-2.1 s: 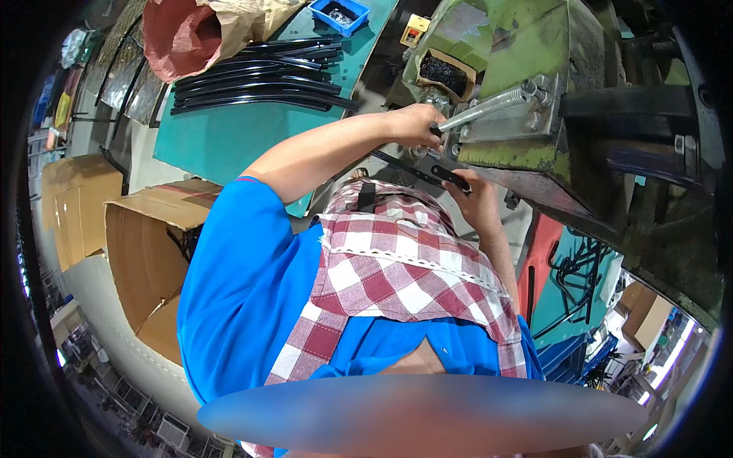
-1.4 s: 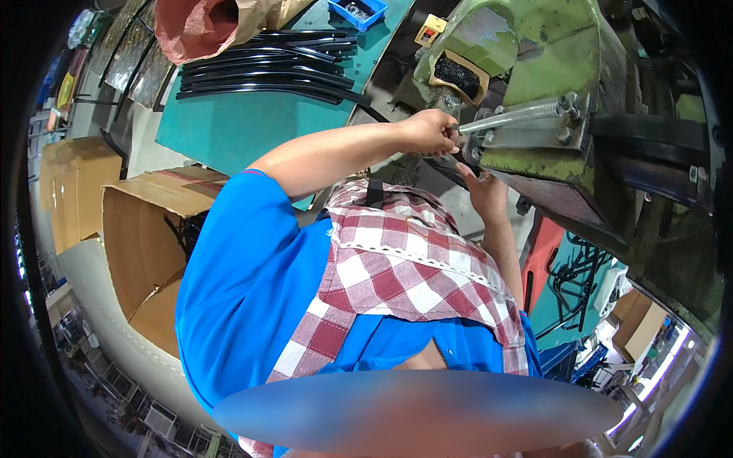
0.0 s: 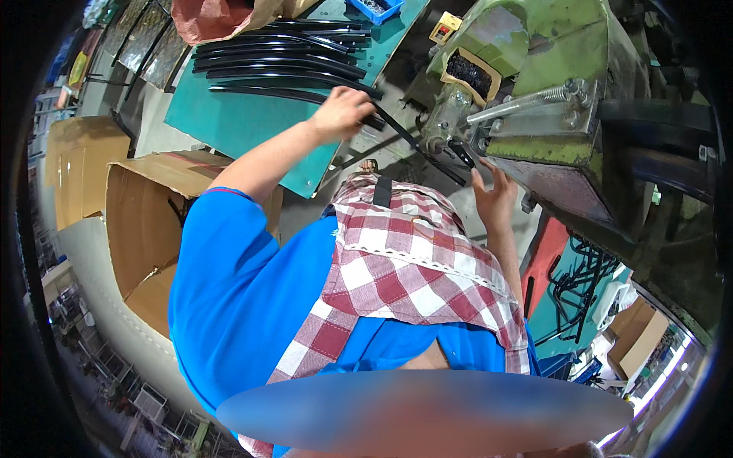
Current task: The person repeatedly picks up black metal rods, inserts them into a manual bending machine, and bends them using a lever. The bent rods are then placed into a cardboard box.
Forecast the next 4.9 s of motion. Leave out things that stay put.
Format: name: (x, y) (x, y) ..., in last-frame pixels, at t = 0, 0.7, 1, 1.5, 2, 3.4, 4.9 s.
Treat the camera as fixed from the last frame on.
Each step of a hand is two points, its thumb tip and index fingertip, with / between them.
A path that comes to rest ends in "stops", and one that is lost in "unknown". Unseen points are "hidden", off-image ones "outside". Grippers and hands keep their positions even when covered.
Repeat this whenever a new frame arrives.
curved black metal tube: (304, 96) (405, 139) (417, 143) (418, 141) (389, 156) (359, 168) (342, 171)
left hand: (358, 126)/(372, 111) (406, 147)/(400, 138) (413, 147)/(411, 147) (418, 146)/(417, 140) (396, 153)/(404, 148) (372, 158)/(378, 150) (359, 164)/(366, 157)
right hand: (474, 174)/(483, 161) (495, 193)/(508, 182) (505, 194)/(526, 181) (498, 204)/(516, 188) (477, 209)/(489, 197) (455, 198)/(463, 185) (442, 206)/(454, 189)

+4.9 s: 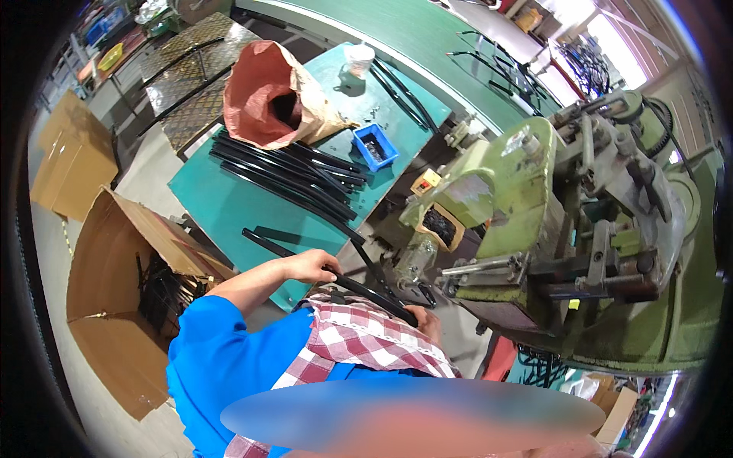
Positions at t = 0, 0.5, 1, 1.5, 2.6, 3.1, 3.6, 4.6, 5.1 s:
curved black metal tube: (330, 275) (345, 265) (347, 265) (347, 276) (371, 259) (358, 286) (347, 311) (402, 257) (377, 253)
left hand: (333, 279)/(338, 275) (347, 271)/(352, 265) (349, 270)/(354, 266) (348, 281)/(353, 276) (375, 270)/(380, 259) (367, 294)/(365, 288) (355, 315)/(352, 308) (414, 264)/(410, 261) (411, 271)/(403, 266)
right hand: (396, 320)/(407, 308) (410, 316)/(417, 307) (413, 317)/(417, 311) (412, 326)/(418, 316) (438, 311)/(443, 310) (430, 331)/(434, 329) (425, 335)/(429, 331) (471, 299)/(471, 301) (407, 287)/(420, 268)

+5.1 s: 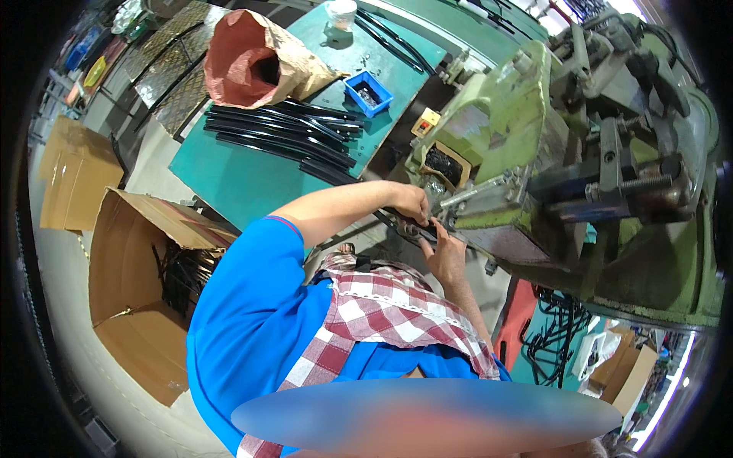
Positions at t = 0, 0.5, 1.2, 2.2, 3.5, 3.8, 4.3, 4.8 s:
curved black metal tube: (387, 210) (396, 216) (397, 214) (403, 232) (420, 225) (410, 221) (425, 225) (424, 231)
left hand: (426, 227)/(417, 221) (432, 235)/(424, 234) (426, 230)/(419, 225) (443, 173)/(443, 172) (439, 194)/(440, 191) (416, 232)/(417, 220) (426, 231)/(429, 222) (424, 236)/(426, 226)
right hand: (423, 244)/(436, 222) (438, 245)/(441, 229) (434, 245)/(442, 238) (434, 262)/(438, 245) (440, 249)/(443, 236) (435, 245)/(438, 231) (438, 245)/(444, 228) (436, 251)/(444, 230)

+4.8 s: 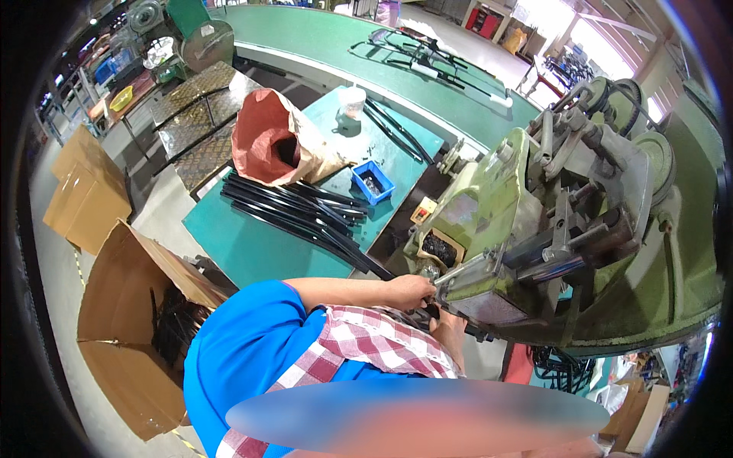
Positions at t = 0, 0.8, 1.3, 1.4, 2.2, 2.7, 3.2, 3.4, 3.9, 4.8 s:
curved black metal tube: (421, 302) (423, 303) (419, 303) (418, 303) (418, 299) (425, 306) (421, 300) (418, 296) (414, 330) (409, 320)
black tube frame with crossbar: (398, 311) (398, 311) (398, 311) (398, 311) (398, 311) (398, 311) (398, 311) (398, 311) (400, 336) hidden
left hand: (422, 307)/(424, 298) (425, 308)/(427, 298) (425, 309)/(424, 301) (425, 309)/(425, 301) (420, 305)/(420, 300) (422, 304)/(411, 300) (414, 296)/(414, 291) (422, 274)/(425, 270) (434, 254)/(435, 252) (439, 251)/(437, 252)
right hand: (433, 321)/(439, 301) (435, 319)/(437, 302) (433, 321)/(437, 304) (432, 319)/(437, 301) (432, 317)/(437, 303) (434, 322)/(443, 313) (434, 323)/(443, 309) (437, 323)/(448, 307) (433, 345)/(438, 335) (443, 342)/(449, 330)

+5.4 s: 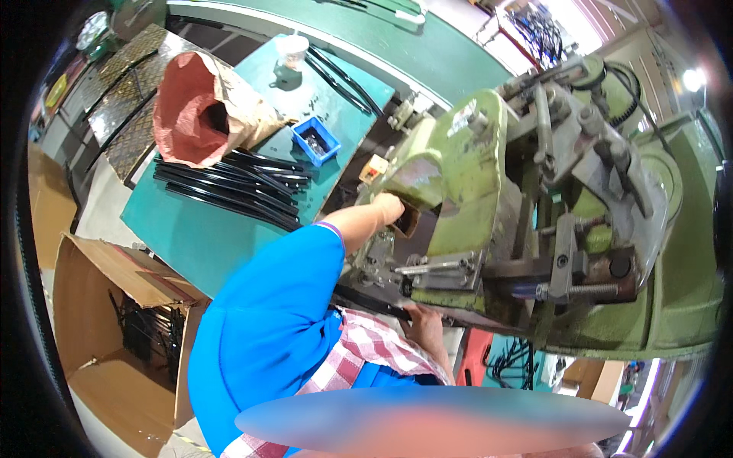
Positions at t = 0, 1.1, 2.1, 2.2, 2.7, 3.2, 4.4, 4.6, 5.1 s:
curved black metal tube: (366, 300) (353, 297) (352, 285) (350, 283) (351, 267) (338, 270) (348, 276) (346, 279) (350, 269)
black tube frame with crossbar: hidden hidden hidden hidden (345, 284) (331, 275) hidden hidden hidden
left hand: (391, 212)/(388, 214) (394, 215)/(392, 214) (373, 271)/(382, 268) (368, 268)/(378, 266) (375, 276)/(364, 269) (381, 279)/(367, 278) (387, 298)/(378, 288) (388, 299)/(376, 289) (383, 292)/(364, 286)
right hand: (402, 319)/(406, 309) (391, 323)/(398, 313) (396, 307)/(398, 295) (394, 306)/(398, 294) (381, 287)/(388, 266) (379, 284)/(390, 263) (392, 306)/(394, 292) (397, 306)/(396, 295) (389, 289)/(394, 272)

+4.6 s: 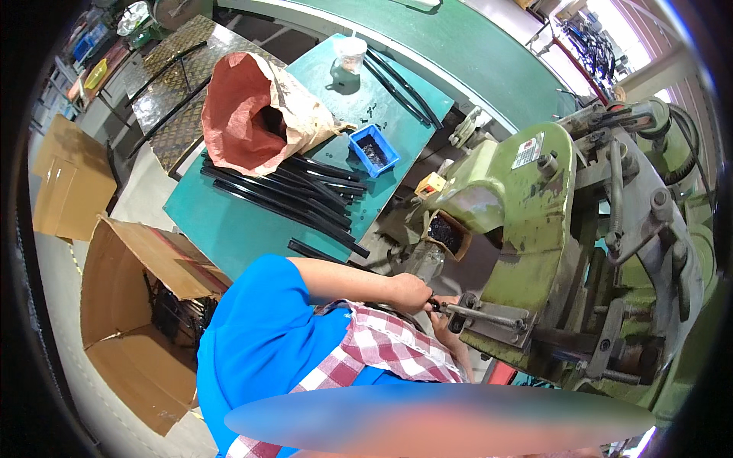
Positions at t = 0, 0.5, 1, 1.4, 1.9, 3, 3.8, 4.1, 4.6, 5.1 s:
curved black metal tube: (389, 286) (394, 277) (391, 278) (394, 282) (403, 281) (415, 326) (422, 373) (423, 384) (332, 382) (305, 374)
black tube frame with crossbar: hidden hidden (376, 278) (378, 278) (380, 277) (430, 342) (457, 357) (439, 368) (345, 317) (227, 277)
left hand: (428, 310)/(417, 299) (423, 302)/(406, 295) (418, 290)/(404, 291) (417, 288)/(402, 292) (406, 291)/(395, 283) (405, 319)/(399, 321) (412, 373)/(406, 374) (421, 390)/(404, 383) (357, 397)/(338, 390) (304, 379)/(288, 376)
right hand: (434, 317)/(435, 306) (429, 300)/(436, 284) (422, 296)/(433, 287) (423, 300)/(431, 295) (422, 294)/(427, 286) (432, 336)/(435, 327) (446, 375)/(447, 369) (452, 385)/(462, 373) (414, 373)/(415, 364) (358, 333)/(359, 328)

